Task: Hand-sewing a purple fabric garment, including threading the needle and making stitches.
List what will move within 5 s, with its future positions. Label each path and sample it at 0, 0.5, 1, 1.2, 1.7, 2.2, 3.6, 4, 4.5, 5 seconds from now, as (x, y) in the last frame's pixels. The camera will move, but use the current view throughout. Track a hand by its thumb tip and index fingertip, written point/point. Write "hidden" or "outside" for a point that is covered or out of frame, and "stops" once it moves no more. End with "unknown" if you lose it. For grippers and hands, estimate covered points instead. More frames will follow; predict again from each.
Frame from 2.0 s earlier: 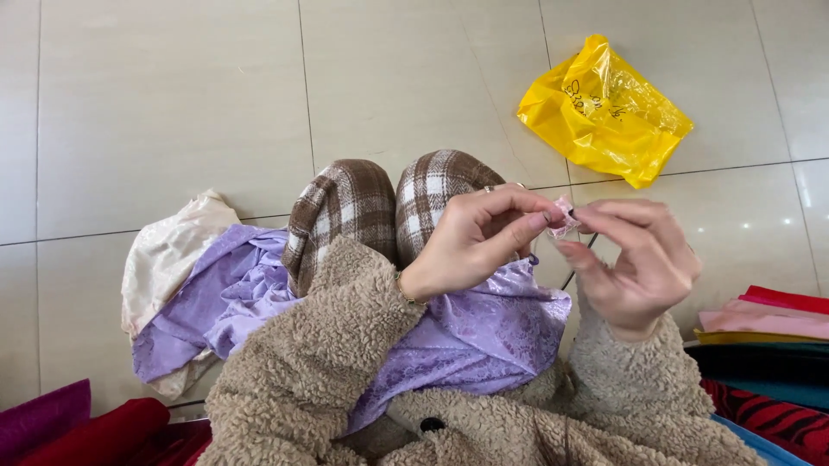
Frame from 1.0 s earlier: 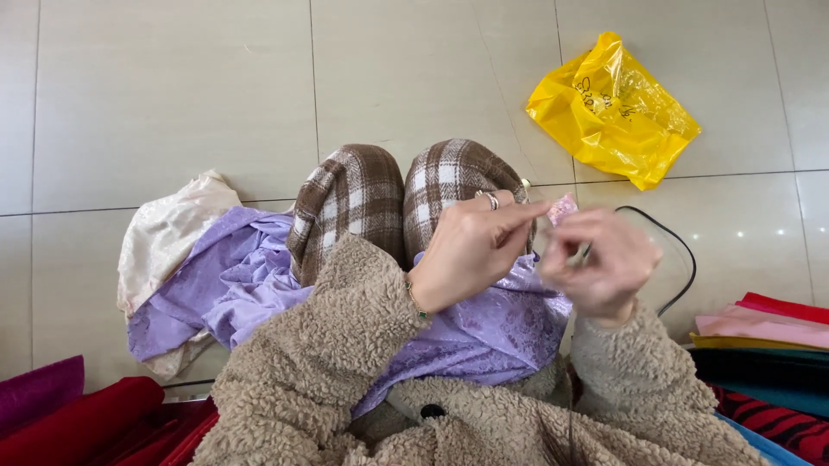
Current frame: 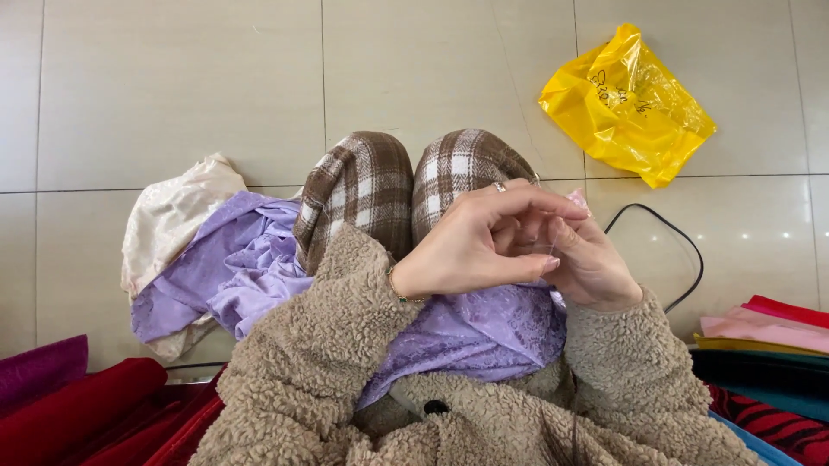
purple satin garment: (456, 331) (456, 331) (456, 331) (456, 331) (456, 331) (456, 331) (491, 336) (481, 344) (483, 332) (442, 319)
sewing needle with thread: (553, 246) (557, 231) (487, 226) (485, 231) (470, 254) (485, 244) (527, 269) hidden hidden hidden
left hand: (547, 267)/(578, 213) (546, 273)/(577, 204) (477, 234)/(470, 236) (473, 236)/(452, 260) (459, 259)/(454, 264) (475, 247)/(436, 273) (516, 280)/(506, 276) (542, 311)/(529, 267) (417, 313)/(391, 335) (380, 255)/(383, 235)
right hand: (558, 220)/(528, 205) (540, 231)/(537, 217) (703, 162)/(705, 165) (710, 168)/(698, 166) (743, 172)/(759, 169) (782, 139)/(773, 136) (544, 238)/(540, 235) (560, 253)/(563, 248) (788, 236)/(767, 255) (624, 211)/(629, 209)

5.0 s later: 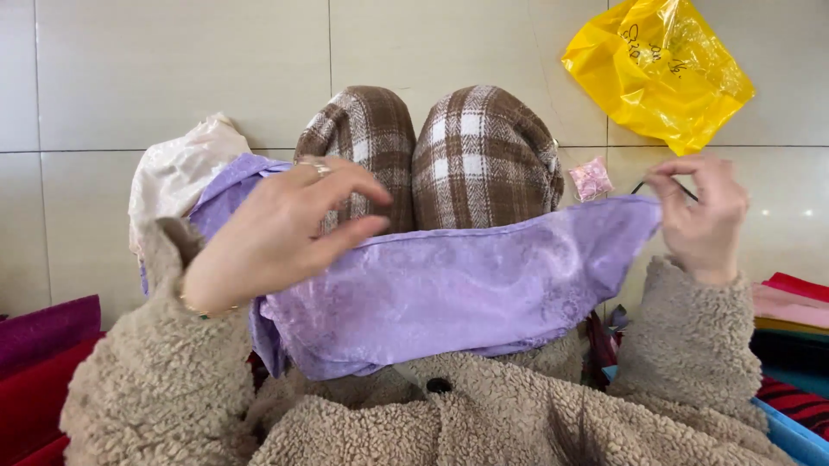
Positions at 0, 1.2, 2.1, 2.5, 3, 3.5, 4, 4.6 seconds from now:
purple satin garment: (447, 291) (459, 277) (459, 277) (459, 277) (459, 277) (406, 195) (381, 167) (381, 167)
sewing needle with thread: hidden hidden (576, 130) (568, 99) (549, 26) (349, 138) (367, 201) hidden
small dark thread snips: hidden (547, 191) (610, 142) (632, 165) (620, 232) (532, 129) (529, 170) (526, 221)
left hand: (378, 222)/(381, 201) (546, 135)/(579, 124) (551, 151)/(595, 119) (513, 109)/(584, 39) (527, 60)/outside (357, 148)/(348, 117) (353, 228)/(380, 217) (438, 266)/(432, 235)
right hand: (649, 174)/(655, 172) (539, 198)/(542, 200) (593, 141)/(569, 145) (613, 164)/(599, 174) (579, 238)/(579, 216) (487, 114)/(488, 101) (434, 280)/(420, 267) (482, 234)/(480, 244)

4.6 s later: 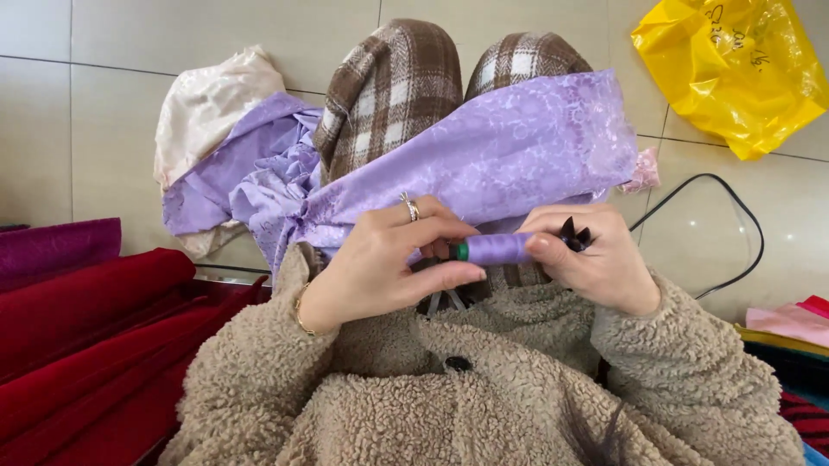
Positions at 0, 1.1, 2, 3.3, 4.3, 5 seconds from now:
sewing needle with thread: hidden (491, 251) (510, 238) (502, 234) (503, 234) (501, 227)
small dark thread snips: (574, 236) (552, 288) (599, 326) (579, 334) stops
purple thread spool: (495, 249) (459, 286) hidden hidden hidden hidden
left hand: (474, 276)/(471, 239) (483, 276)/(483, 247) (495, 239)/(482, 210) (490, 254)/(495, 243) stops
right hand: (524, 243)/(517, 252) (474, 258)/(484, 262) (522, 244)/(520, 238) (495, 255)/(513, 248) (499, 254)/(514, 250) (492, 258)/(508, 243)

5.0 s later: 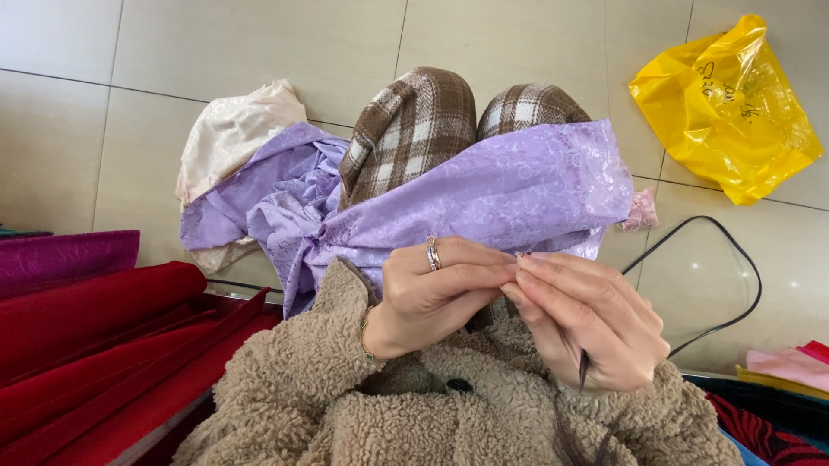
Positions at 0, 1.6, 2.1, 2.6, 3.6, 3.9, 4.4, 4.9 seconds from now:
purple satin garment: (447, 201) (447, 201) (447, 201) (447, 201) (472, 219) (487, 282) (473, 262) (493, 249)
sewing needle with thread: (516, 261) hidden hidden (608, 250) (671, 225) (670, 218) (668, 206) (707, 199)
small dark thread snips: (583, 365) hidden hidden (591, 291) (591, 291) hidden hidden hidden
right hand: (506, 290)/(522, 277) (461, 309)/(453, 290) (567, 271)/(567, 259) (663, 229)/(669, 212) (688, 246)/(701, 229) (641, 268)/(640, 269) (619, 261)/(639, 234) (700, 232)/(699, 226)

